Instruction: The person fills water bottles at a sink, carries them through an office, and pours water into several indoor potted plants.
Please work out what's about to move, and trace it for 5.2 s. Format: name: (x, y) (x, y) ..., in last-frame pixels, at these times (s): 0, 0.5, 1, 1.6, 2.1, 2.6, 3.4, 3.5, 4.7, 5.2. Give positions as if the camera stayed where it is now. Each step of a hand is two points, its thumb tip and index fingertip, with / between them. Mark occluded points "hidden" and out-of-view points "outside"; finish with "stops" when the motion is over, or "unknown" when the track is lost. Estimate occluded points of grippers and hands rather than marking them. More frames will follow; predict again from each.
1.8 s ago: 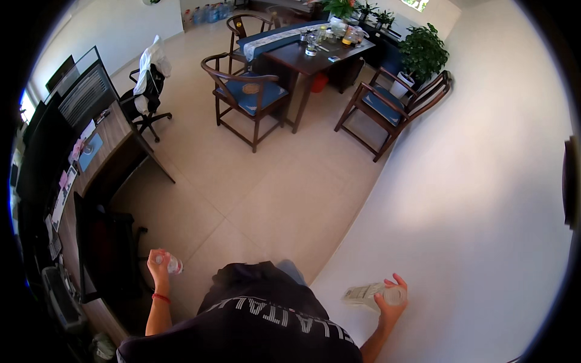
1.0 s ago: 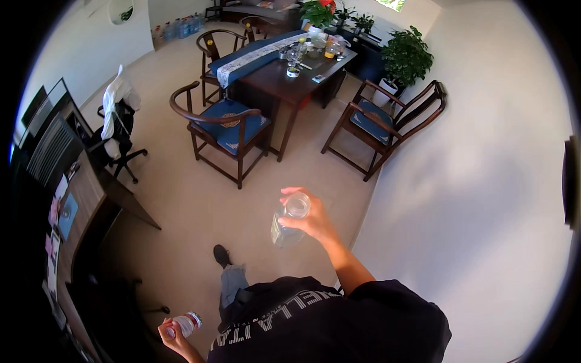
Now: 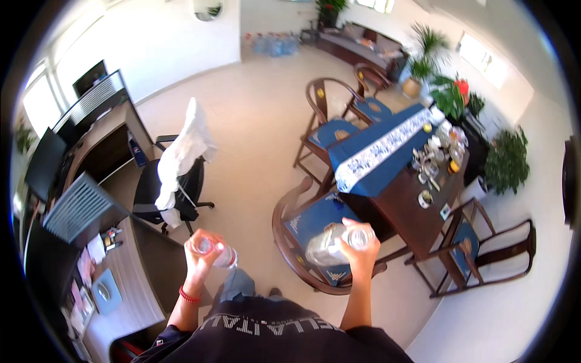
clear water bottle with red label: (219, 253) (254, 136) (300, 97) (306, 76) (304, 54) (306, 32) (331, 29) (332, 27) (327, 15) (323, 14)
clear square bottle with green and white label: (336, 246) (326, 158) (366, 139) (365, 136) (365, 136) hidden hidden hidden hidden hidden
left hand: (225, 243)/(217, 243) (261, 136)/(258, 134) (307, 98)/(303, 97) (310, 78)/(308, 75) (306, 53)/(305, 53) (309, 33)/(308, 32) (328, 24)/(329, 23) (324, 25)/(325, 24) unknown
right hand: (338, 239)/(350, 229) (331, 152)/(341, 151) (372, 131)/(381, 136) (374, 163)/(386, 167) (318, 117)/(314, 118) (320, 31)/(320, 33) (328, 29)/(332, 28) (330, 27)/(333, 27) (326, 15)/(329, 15) (322, 13)/(325, 14)

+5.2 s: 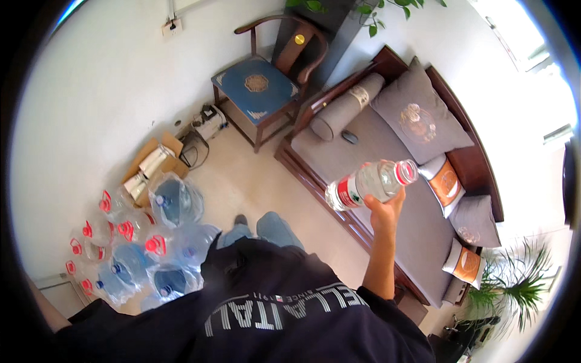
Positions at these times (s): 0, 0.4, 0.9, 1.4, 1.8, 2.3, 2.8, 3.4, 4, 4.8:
clear water bottle with red label: (369, 184) (350, 78) (345, 22) (355, 1) outside outside outside outside outside outside
right hand: (367, 196)/(384, 164) (345, 83)/(360, 73) (338, 19)/(353, 18) outside outside outside outside outside outside outside

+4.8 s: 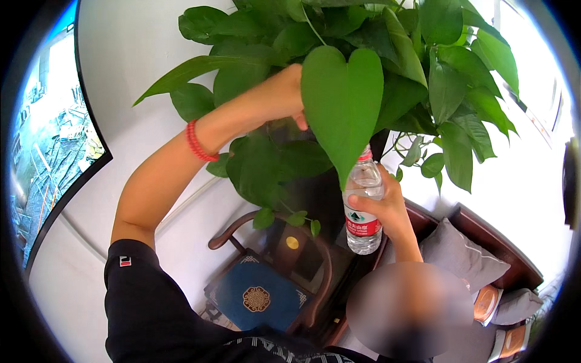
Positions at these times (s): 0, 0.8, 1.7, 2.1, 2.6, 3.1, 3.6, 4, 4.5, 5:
clear water bottle with red label: (363, 203) (378, 343) hidden hidden hidden hidden hidden (536, 290) (547, 132) (498, 55)
left hand: (333, 98)/(334, 110) (325, 321)/(342, 313) outside unknown
right hand: (348, 199)/(354, 173) (367, 351)/(397, 322) unknown

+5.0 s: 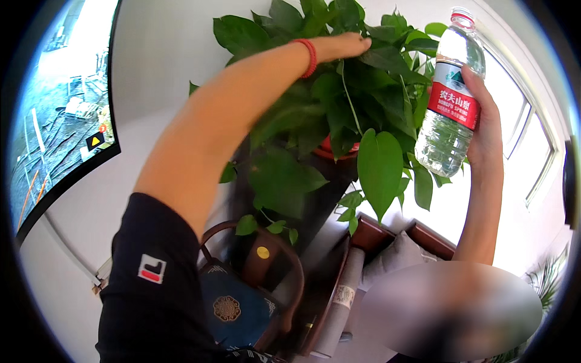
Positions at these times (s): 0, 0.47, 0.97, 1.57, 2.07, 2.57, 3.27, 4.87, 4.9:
clear water bottle with red label: (451, 97) (481, 222) hidden hidden hidden hidden hidden hidden hidden
left hand: (369, 44)/(362, 42) (364, 95)/(383, 97) unknown
right hand: (465, 72)/(446, 70) (494, 218)/(487, 195) unknown

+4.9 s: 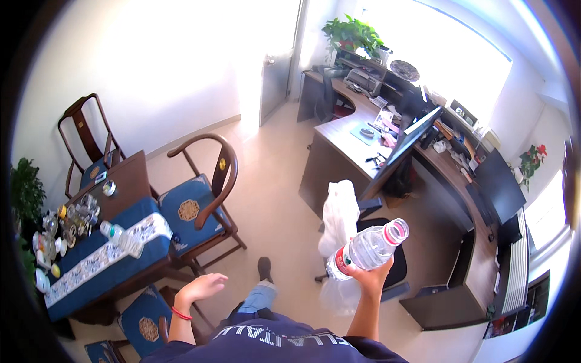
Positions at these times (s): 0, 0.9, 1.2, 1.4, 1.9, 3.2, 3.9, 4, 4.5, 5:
clear water bottle with red label: (367, 250) (342, 82) (333, 67) (327, 61) (331, 53) (335, 41) (347, 35) (348, 35) stops
left hand: (222, 286)/(226, 278) (268, 115)/(269, 115) (247, 116)/(244, 119) (251, 98)/(248, 100) (288, 70)/(290, 71) (340, 38)/(344, 37) (342, 26)/(341, 23) (342, 26)/(341, 23) (342, 27)/(342, 23) (343, 37)/(345, 36)
right hand: (345, 266)/(371, 234) (336, 81)/(348, 82) (327, 67)/(338, 67) (322, 60)/(333, 61) (327, 51)/(337, 53) (331, 40)/(339, 42) (344, 33)/(349, 34) stops

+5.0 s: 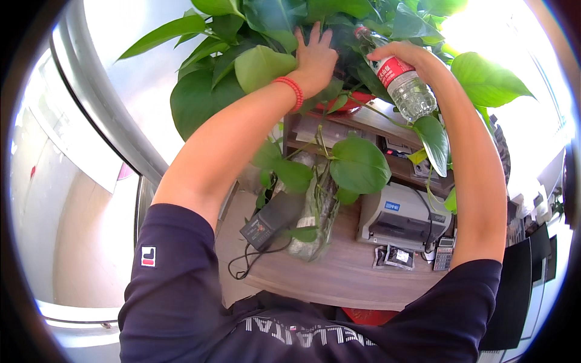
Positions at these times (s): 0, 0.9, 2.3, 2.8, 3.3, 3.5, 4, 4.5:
clear water bottle with red label: (398, 76) (403, 76) (393, 65) (398, 56) (403, 47) (399, 42) (395, 35) (369, 13)
left hand: (325, 72)/(331, 61) (340, 39)/(335, 44) (315, 44)/(313, 33) (361, 7)/(362, 9) (324, 20)/(330, 19) (322, 20)/(327, 21) (312, 36)/(318, 28) (319, 37)/(313, 30)
right hand: (370, 57)/(380, 58) (381, 58)/(388, 62) (374, 40)/(371, 38) (379, 30)/(382, 34) (382, 30)/(388, 35) (378, 25)/(385, 30) (372, 17)/(380, 22) outside

